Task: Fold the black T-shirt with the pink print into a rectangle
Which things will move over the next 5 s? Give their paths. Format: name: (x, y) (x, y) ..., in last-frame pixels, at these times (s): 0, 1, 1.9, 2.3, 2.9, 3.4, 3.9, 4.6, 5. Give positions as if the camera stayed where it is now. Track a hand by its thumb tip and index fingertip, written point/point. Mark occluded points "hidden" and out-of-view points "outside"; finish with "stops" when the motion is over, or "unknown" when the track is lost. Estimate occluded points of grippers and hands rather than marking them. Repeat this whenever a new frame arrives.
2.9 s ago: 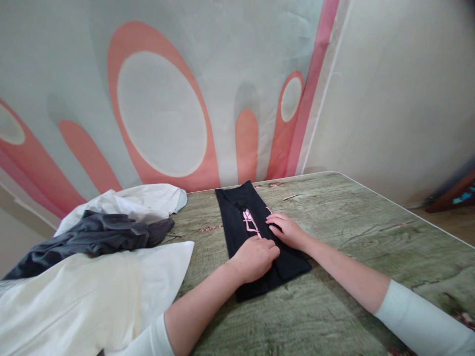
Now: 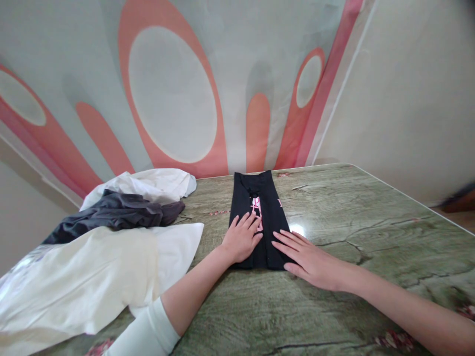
left hand: (262, 235)/(263, 219) (249, 264)/(251, 259) (255, 249)/(256, 250) (249, 235)/(252, 236) (251, 241)/(244, 219) (253, 246)/(252, 225) (254, 249)/(255, 227) (257, 237)/(258, 219) (253, 201)/(249, 192)
right hand: (287, 267)/(273, 245) (247, 203)/(244, 198) (246, 201)/(243, 199) (247, 201)/(244, 198) (248, 198)/(245, 194) (250, 201)/(243, 197) (255, 195)/(246, 193) (256, 195)/(249, 193) (255, 191)/(251, 191)

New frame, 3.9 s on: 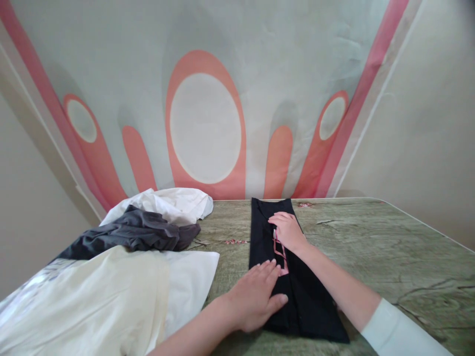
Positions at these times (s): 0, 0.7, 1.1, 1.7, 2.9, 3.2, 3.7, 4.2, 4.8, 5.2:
left hand: (285, 299)/(283, 268) (287, 282)/(284, 257) (276, 232)/(271, 221) (266, 231)/(269, 228) (276, 235)/(270, 220) (276, 236)/(275, 226) (271, 224)/(273, 219) (267, 210)/(265, 203) (263, 209)/(260, 202) (262, 206)/(258, 205)
right hand: (279, 226)/(268, 222) (278, 224)/(270, 222) (278, 220)/(273, 220) (277, 224)/(278, 222) (285, 218)/(282, 221) (281, 220)/(276, 220) (281, 219)/(274, 219) (278, 224)/(274, 215) (285, 204)/(283, 197) (284, 201)/(280, 199)

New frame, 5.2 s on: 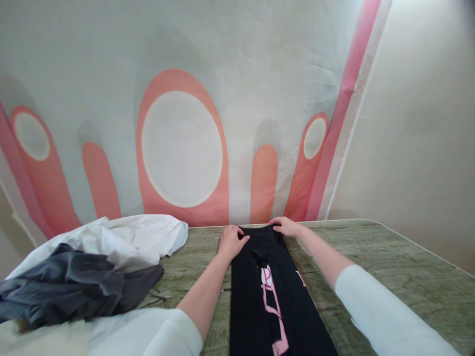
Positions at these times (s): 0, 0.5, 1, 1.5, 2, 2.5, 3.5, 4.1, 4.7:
black T-shirt with pink print: (270, 293) (270, 292) (272, 290) (273, 291) (275, 294) (274, 293) (284, 336) (282, 330) (283, 321)
left hand: (247, 237)/(243, 235) (246, 236)/(242, 238) (244, 236)/(242, 237) (254, 242)/(253, 233) (251, 242)/(249, 230) (247, 240)/(248, 227) outside outside (253, 329)/(273, 332)
right hand: (274, 228)/(269, 226) (267, 226)/(274, 230) (270, 223)/(273, 222) (262, 248)/(260, 235) (260, 267)/(253, 250) (274, 293)/(259, 272) outside outside (335, 320)/(312, 298)

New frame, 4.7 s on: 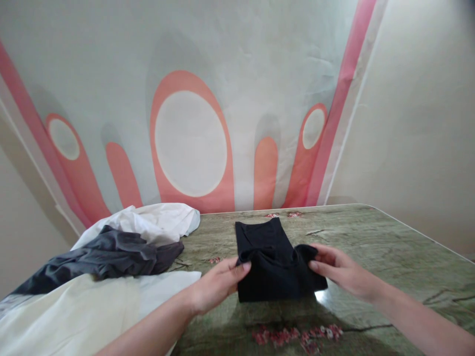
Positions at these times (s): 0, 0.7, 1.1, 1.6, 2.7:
black T-shirt with pink print: (273, 267) (267, 245) (266, 244) (267, 243) (263, 239)
left hand: (251, 267)/(265, 271) (244, 226)/(246, 221) (244, 228)/(237, 215) (238, 220)/(237, 216) (290, 275)/(290, 245)
right hand: (310, 267)/(297, 256) (280, 220)/(276, 220) (278, 219)/(277, 220) (278, 218)/(280, 220) (296, 236)/(295, 234)

